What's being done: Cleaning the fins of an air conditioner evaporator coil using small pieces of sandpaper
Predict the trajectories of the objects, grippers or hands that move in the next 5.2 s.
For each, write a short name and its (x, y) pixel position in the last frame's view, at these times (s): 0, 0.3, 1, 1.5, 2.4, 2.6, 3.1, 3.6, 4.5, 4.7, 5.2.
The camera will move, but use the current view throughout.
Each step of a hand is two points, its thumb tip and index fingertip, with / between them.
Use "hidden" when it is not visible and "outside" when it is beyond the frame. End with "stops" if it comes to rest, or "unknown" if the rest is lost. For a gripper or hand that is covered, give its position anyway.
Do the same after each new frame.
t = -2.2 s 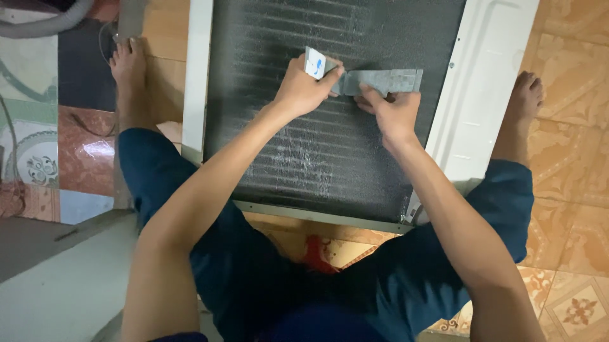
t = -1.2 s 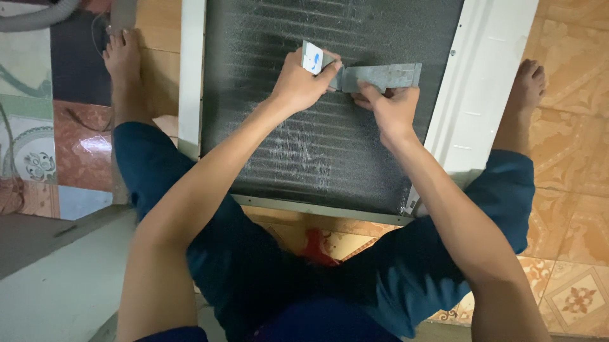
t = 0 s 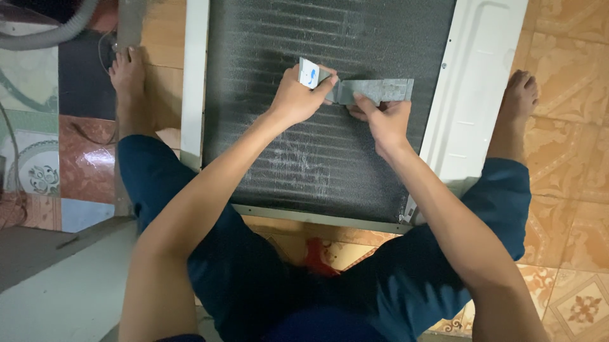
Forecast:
flat gray metal strip: (376, 90) (376, 89) (377, 90) (377, 92) (374, 97) (372, 97) (369, 99) (369, 100) (424, 54) (422, 52) (421, 49)
left hand: (332, 82)/(335, 76) (334, 82)/(333, 74) (335, 78)/(321, 76) (334, 81)/(325, 77) (333, 87)/(337, 82) (332, 89)/(337, 84) (329, 90)/(328, 85) (330, 91)/(333, 86) stops
right hand: (358, 97)/(360, 92) (360, 96)/(360, 91) (357, 88)/(368, 89) (355, 92)/(366, 89) (354, 102)/(362, 104) (353, 103)/(360, 102) (356, 104)/(361, 103) (350, 108)/(355, 100) (404, 54)/(417, 51) (399, 53)/(405, 52) (401, 51)/(408, 48)

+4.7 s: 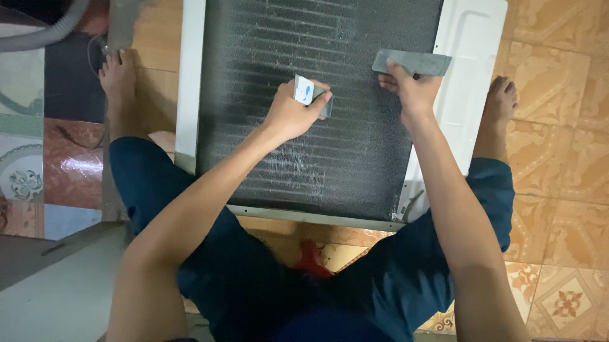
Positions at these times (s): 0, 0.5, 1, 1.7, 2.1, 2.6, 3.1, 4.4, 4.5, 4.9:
bent metal strip with white and blue label: (312, 95) (312, 94) (311, 94) (309, 91) (312, 93) (308, 90) (303, 90) (300, 85) stops
flat gray metal strip: (412, 63) (411, 60) (403, 72) (404, 67) (392, 67) (409, 65) (514, 57) (465, 56) (465, 56) (471, 54)
left hand: (326, 99)/(328, 91) (326, 98)/(327, 89) (325, 97)/(329, 91) (323, 93)/(326, 85) (325, 97)/(328, 87) (324, 91)/(327, 83) (318, 92)/(325, 82) (319, 86)/(324, 76) stops
right hand: (390, 63)/(395, 62) (392, 62)/(398, 59) (402, 72)/(427, 21) (389, 68)/(399, 36) (375, 66)/(384, 41) (394, 55)/(405, 41) (501, 42)/(508, 32) (452, 60)/(447, 84) (453, 58)/(446, 85) (453, 60)/(450, 73)

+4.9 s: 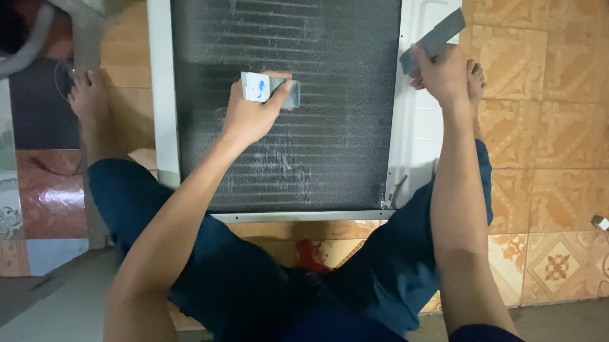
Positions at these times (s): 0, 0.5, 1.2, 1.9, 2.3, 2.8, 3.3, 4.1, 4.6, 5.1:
bent metal strip with white and blue label: (268, 89) (266, 88) (266, 89) (262, 89) (262, 91) (236, 99) (245, 94) (251, 80) (253, 81) (256, 70)
flat gray metal strip: (433, 41) (431, 40) (438, 43) (440, 37) (438, 11) (427, 26) (426, 41) (417, 47) (418, 50) (447, 46)
left hand: (287, 87)/(291, 78) (286, 86)/(289, 77) (285, 88)/(289, 77) (282, 88)/(287, 78) (281, 92)/(286, 78) (241, 107)/(239, 67) (245, 102)/(243, 44) (243, 89)/(235, 42) (245, 92)/(236, 43) (258, 91)/(244, 31)
right hand: (416, 48)/(416, 62) (413, 49)/(412, 67) (397, 45)/(408, 51) (428, 31)/(412, 50) (432, 20)/(424, 45) (419, 42)/(427, 40) (424, 61)/(440, 42) (413, 63)/(437, 36) (412, 64)/(435, 37) (456, 43)/(439, 22)

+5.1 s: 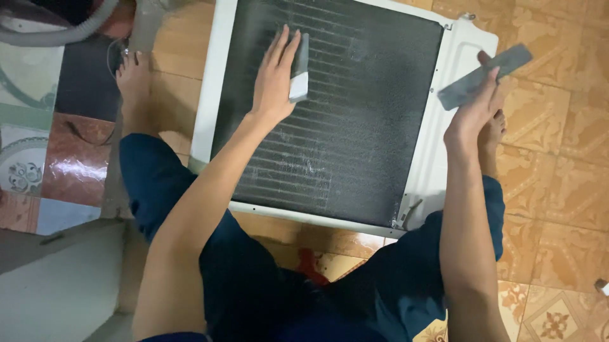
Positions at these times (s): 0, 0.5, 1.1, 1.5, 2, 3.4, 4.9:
bent metal strip with white and blue label: (300, 71) (296, 80) (312, 90) (310, 88) (310, 89) (303, 90) (314, 93)
flat gray metal strip: (485, 77) (405, 88) (385, 104) (378, 108) (364, 115) (412, 98) (371, 109)
left hand: (297, 91)/(298, 33) (317, 84)/(316, 77) (332, 88)/(321, 78) (332, 82)/(333, 79) (323, 89)/(332, 93) (322, 93)/(325, 80) (330, 100)/(331, 88)
right hand: (494, 75)/(481, 54) (403, 92)/(402, 99) (373, 105)/(382, 106) (364, 108)/(367, 108) (352, 117)/(353, 115) (396, 100)/(407, 99) (354, 112)/(357, 112)

